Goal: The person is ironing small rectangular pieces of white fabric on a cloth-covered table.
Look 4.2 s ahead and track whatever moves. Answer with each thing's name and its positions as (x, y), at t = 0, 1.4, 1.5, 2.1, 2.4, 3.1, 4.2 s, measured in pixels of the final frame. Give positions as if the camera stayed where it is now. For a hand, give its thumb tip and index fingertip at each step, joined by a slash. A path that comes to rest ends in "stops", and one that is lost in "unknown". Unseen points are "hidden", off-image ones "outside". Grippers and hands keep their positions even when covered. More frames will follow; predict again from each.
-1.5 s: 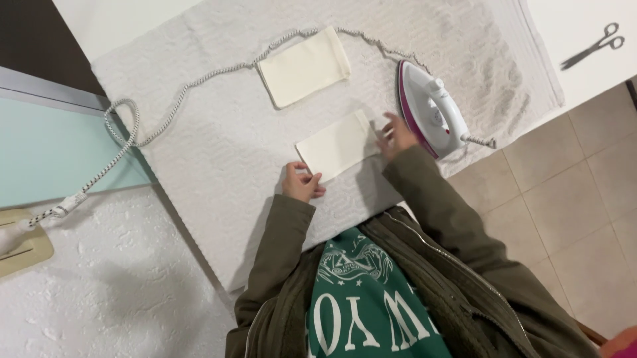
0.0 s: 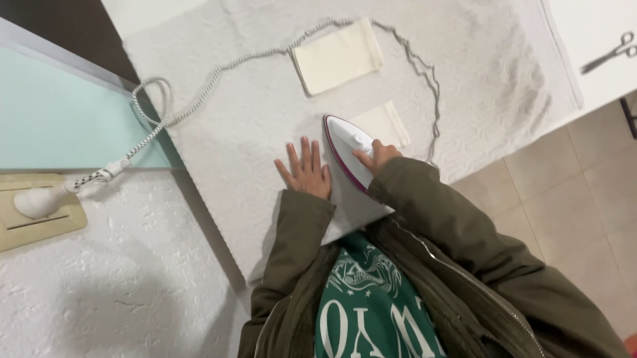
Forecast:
white and magenta iron: (356, 155) (358, 149) (352, 145) (361, 141) (363, 142) (367, 129) (375, 130)
left hand: (325, 166)/(313, 142) (325, 167)/(316, 142) (325, 167)/(315, 142) (326, 168)/(316, 142) (335, 156)/(321, 132) (340, 149)/(329, 124) (352, 143)/(340, 119)
right hand: (352, 149)/(372, 146) (354, 143)/(374, 143) (354, 143)/(374, 146) (359, 134)/(379, 139) (361, 142)/(381, 139) (370, 129)/(389, 136) (376, 122)/(396, 127)

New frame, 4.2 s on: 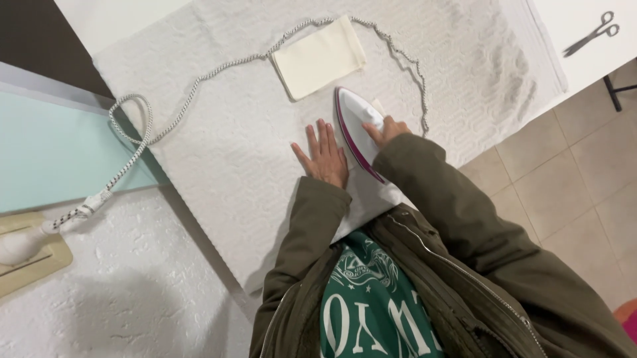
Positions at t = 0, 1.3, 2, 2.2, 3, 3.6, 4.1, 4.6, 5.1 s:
white and magenta iron: (363, 132) (376, 127) (381, 122) (383, 122) (389, 117) (433, 96) (473, 102) stops
small rectangular white fabric piece: (352, 137) (352, 137) (352, 137) (352, 137) (352, 137) (352, 137) (363, 135) (343, 61) (355, 61)
left hand: (340, 147)/(326, 124) (338, 150)/(325, 125) (339, 149)/(325, 123) (338, 149)/(325, 124) (337, 149)/(324, 124) (322, 147)/(308, 135) (323, 141)/(314, 129) (297, 76)/(281, 59) (311, 81)/(279, 65)
right hand: (363, 124)/(384, 127) (377, 115)/(397, 121) (382, 115)/(403, 121) (384, 116)/(406, 123) (388, 110)/(408, 118) (422, 89)/(439, 69) (367, 118)/(367, 99) (351, 45)/(361, 37) (359, 59)/(376, 41)

